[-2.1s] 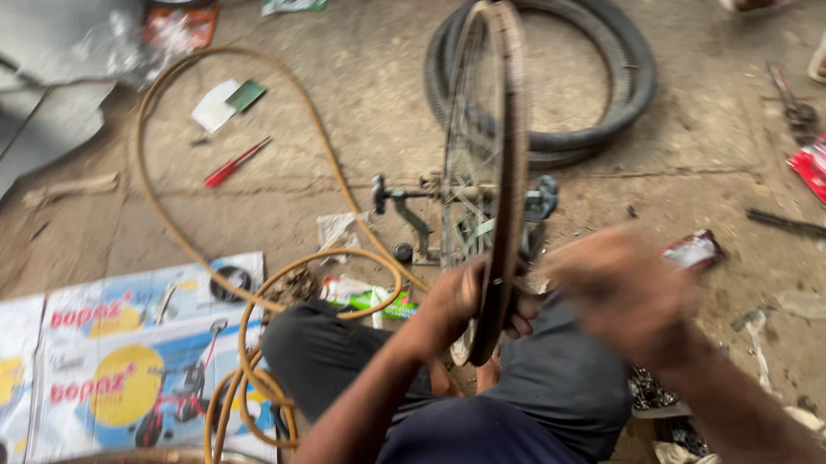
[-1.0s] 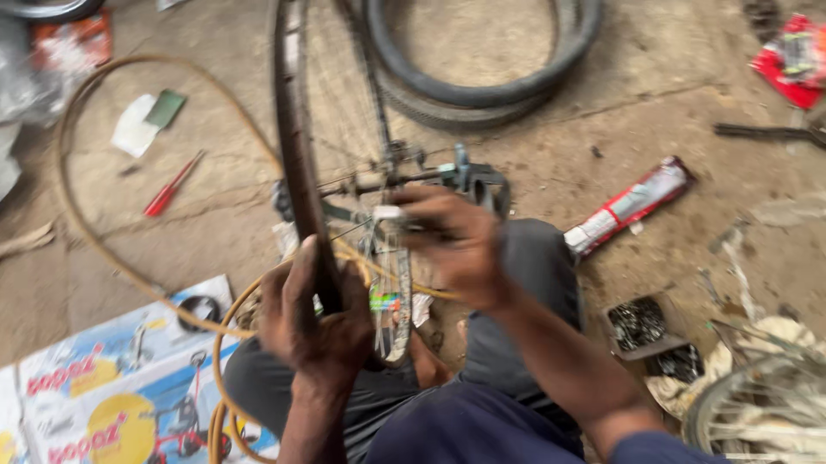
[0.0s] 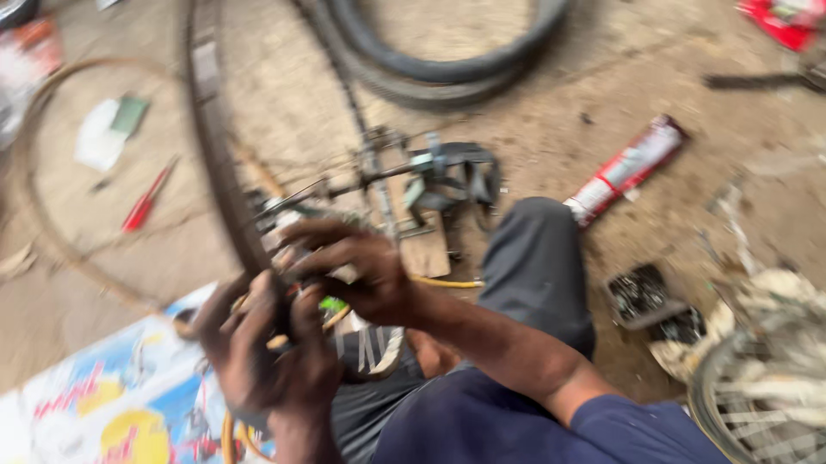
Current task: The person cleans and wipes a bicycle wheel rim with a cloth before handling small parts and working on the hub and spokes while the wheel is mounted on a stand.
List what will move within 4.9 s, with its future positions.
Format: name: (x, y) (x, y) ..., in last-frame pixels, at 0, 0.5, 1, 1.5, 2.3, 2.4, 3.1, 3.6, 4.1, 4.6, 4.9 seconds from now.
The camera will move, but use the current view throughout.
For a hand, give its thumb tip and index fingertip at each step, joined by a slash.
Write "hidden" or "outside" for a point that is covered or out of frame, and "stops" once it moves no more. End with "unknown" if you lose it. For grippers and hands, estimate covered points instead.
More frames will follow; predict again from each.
rusty spoked bicycle wheel: (287, 180) (264, 206) (275, 205) (279, 218) (282, 216) (284, 219) (286, 214) (282, 214) (289, 220) stops
small ring-shaped metal spoke wrench: (284, 255) (368, 227) (314, 226) (329, 262) (325, 278) (335, 269) (329, 283) (327, 289) (336, 282) stops
left hand: (305, 287)/(271, 283) (299, 298)/(250, 288) (331, 296)/(275, 289) (328, 292)/(276, 284) (341, 299)/(293, 288) (346, 299)/(297, 289) (342, 301)/(293, 294) (342, 306)/(292, 300) (338, 309)/(268, 296) (298, 311)/(277, 275) (293, 321)/(279, 276)
right hand: (306, 286)/(301, 267) (402, 201)/(376, 228) (330, 249)/(323, 225) (329, 260)/(316, 244) (336, 310)/(329, 276) (329, 300)/(326, 262) (324, 312)/(308, 273) (334, 319)/(309, 285) (329, 306)/(322, 273) (313, 317)/(310, 293) (310, 283)/(314, 265)

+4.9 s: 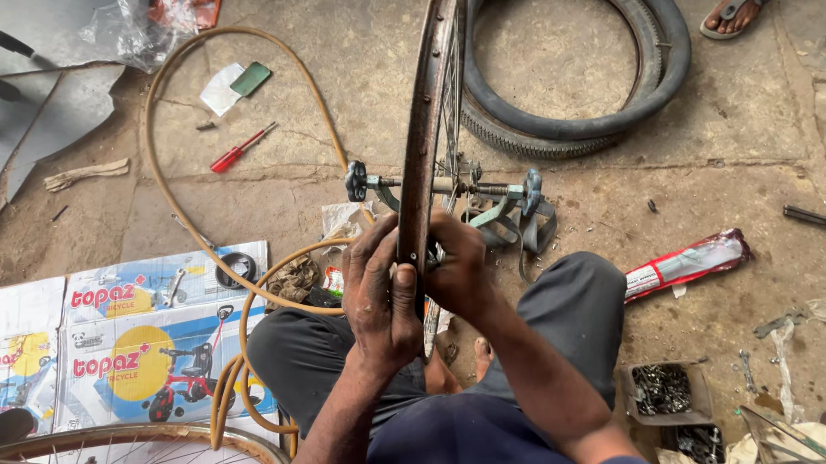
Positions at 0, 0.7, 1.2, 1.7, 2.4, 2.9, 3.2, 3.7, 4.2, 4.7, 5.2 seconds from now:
rusty spoked bicycle wheel: (429, 182) (424, 186) (425, 187) (425, 188) (423, 183) (422, 187) (419, 193) (415, 194) (422, 194) stops
left hand: (403, 266)/(400, 227) (402, 262)/(398, 227) (407, 265)/(401, 229) (405, 267)/(399, 231) (405, 258)/(400, 224) (407, 253)/(405, 217) (402, 248)/(400, 215) (397, 238)/(398, 208) (407, 232)/(403, 200) (380, 229)/(385, 203) (405, 236)/(396, 204)
right hand: (397, 252)/(407, 237) (413, 277)/(419, 252) (410, 285)/(419, 255) (412, 287)/(421, 255) (434, 275)/(438, 256) (395, 256)/(405, 249) (415, 282)/(424, 270) (407, 279)/(417, 252) (415, 267)/(416, 246) (405, 262)/(404, 243) (394, 234)/(404, 224)

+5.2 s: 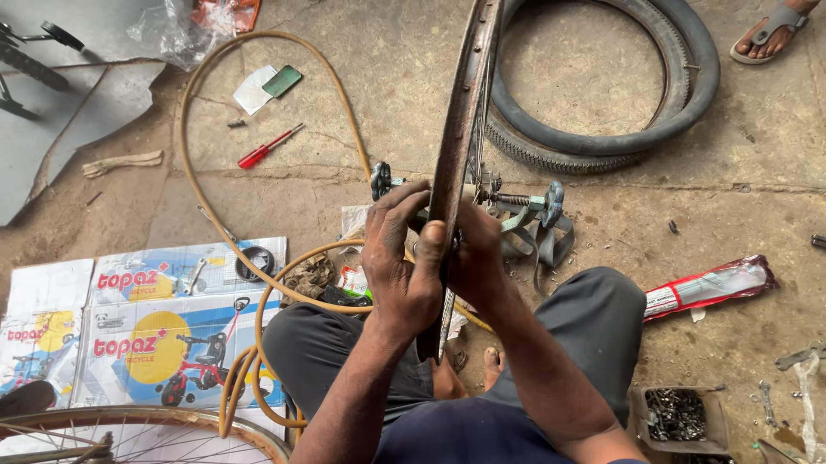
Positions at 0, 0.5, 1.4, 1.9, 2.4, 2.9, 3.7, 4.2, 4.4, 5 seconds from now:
rusty spoked bicycle wheel: (456, 188) (452, 186) (444, 183) (453, 184) (462, 187) (504, 198) (483, 197) (486, 209) (466, 196) (481, 197)
left hand: (436, 224)/(429, 192) (424, 234)/(428, 204) (416, 227)/(416, 196) (410, 233)/(414, 209) (408, 245)/(439, 275) (479, 362)/(484, 356) (468, 355)/(473, 333) (441, 355)/(464, 356) (450, 350)/(453, 336) (445, 339)/(462, 340)
right hand: (419, 225)/(430, 215) (443, 263)/(460, 235) (425, 272)/(434, 253) (421, 265)/(421, 245) (445, 283)/(467, 280) (488, 396)/(485, 376) (457, 393)/(461, 375) (456, 378)/(459, 360) (445, 389)/(457, 376) (452, 371)/(458, 356)

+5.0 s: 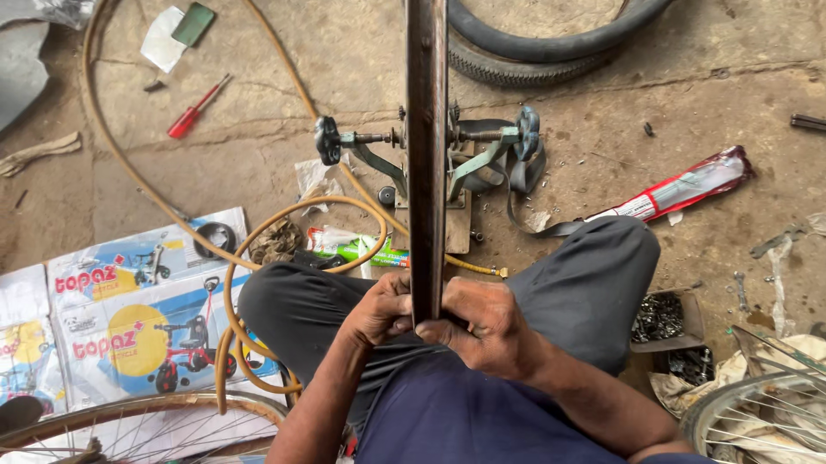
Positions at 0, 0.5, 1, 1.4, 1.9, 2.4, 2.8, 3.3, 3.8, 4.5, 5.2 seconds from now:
rusty spoked bicycle wheel: (426, 142) (412, 144) (429, 154) (417, 149) (418, 145) (435, 150) (425, 138) (421, 151) (395, 142) (417, 150) (419, 141)
small ring-shaped metal spoke wrench: hidden hidden hidden hidden hidden hidden hidden hidden (428, 266) (458, 236) (452, 240)
left hand: (415, 298)/(433, 294) (432, 288)/(428, 282) (433, 303)/(425, 282) (426, 290)/(422, 288) (418, 306)/(423, 306) (424, 279)/(422, 263) (404, 305)/(437, 284) (426, 303)/(419, 292) (366, 152)/(368, 141) (384, 286)/(381, 285) (396, 182)/(393, 182)
right hand: (423, 337)/(427, 321) (422, 338)/(430, 326) (428, 354)/(433, 342) (426, 351)/(430, 334) (422, 348)/(424, 331) (436, 337)/(437, 328) (428, 332)/(432, 313) (444, 325)/(440, 318) (419, 268)/(419, 257) (462, 234)/(463, 228) (456, 238)/(457, 231)

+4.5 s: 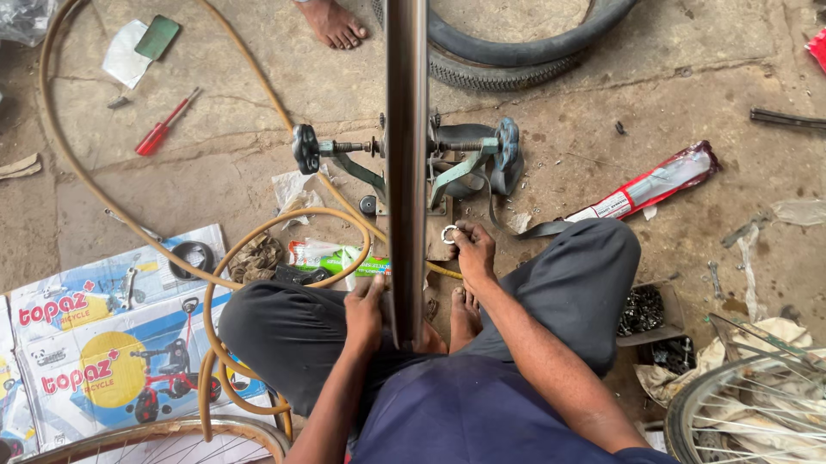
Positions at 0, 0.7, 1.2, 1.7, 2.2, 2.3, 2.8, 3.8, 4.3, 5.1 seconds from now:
rusty spoked bicycle wheel: (407, 148) (408, 138) (408, 144) (389, 139) (388, 141) (386, 137) (384, 138) (395, 121) (384, 126) (382, 120)
small ring-shaped metal spoke wrench: (450, 235) (445, 239) (441, 244) (440, 245) (440, 246) (441, 247) (429, 296) (422, 280) stops
left hand: (377, 288)/(374, 287) (386, 180)/(382, 180) (392, 179)/(387, 181) (389, 164)/(396, 167) (387, 165)/(395, 168) (386, 162)/(395, 166) (383, 160)/(392, 163) (385, 173)/(392, 184) (388, 168)/(395, 173) (383, 180)/(388, 184)
right hand: (454, 233)/(455, 226) (449, 237)/(449, 230) (443, 244)/(442, 236) (443, 243)/(443, 237) (443, 244)/(442, 237) (443, 245)/(442, 237) (427, 321)/(424, 308) (398, 317)/(417, 297) (396, 313)/(407, 290) (401, 320)/(414, 297)

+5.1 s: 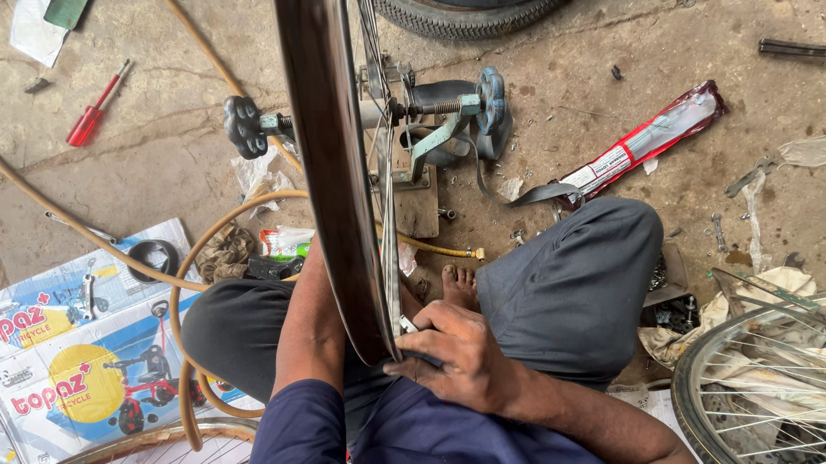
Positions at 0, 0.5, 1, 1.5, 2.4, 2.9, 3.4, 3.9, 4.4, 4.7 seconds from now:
rusty spoked bicycle wheel: (342, 129) (335, 128) (335, 126) (336, 123) (341, 126) (340, 129) (332, 128) (340, 127) (312, 121) (335, 124)
small ring-shaped metal spoke wrench: (408, 326) (406, 303) (400, 320) (405, 296) (402, 271) (404, 263) (404, 334) (417, 324) (401, 297) (410, 274)
left hand: (356, 176)/(362, 179) (350, 179)/(357, 182) (350, 178)/(355, 180) (353, 172)/(358, 172) (352, 169)/(356, 167) (352, 165)/(356, 163) (347, 179)/(350, 175) (342, 179)/(343, 174) stops
right hand: (390, 374)/(403, 345) (401, 333)/(396, 312) (380, 384)/(391, 344) (403, 325)/(401, 308) (408, 286)/(400, 280) (402, 271)/(402, 273) (400, 376)/(423, 363) (401, 377)/(415, 347) (400, 315)/(401, 315) (408, 301)/(407, 287)

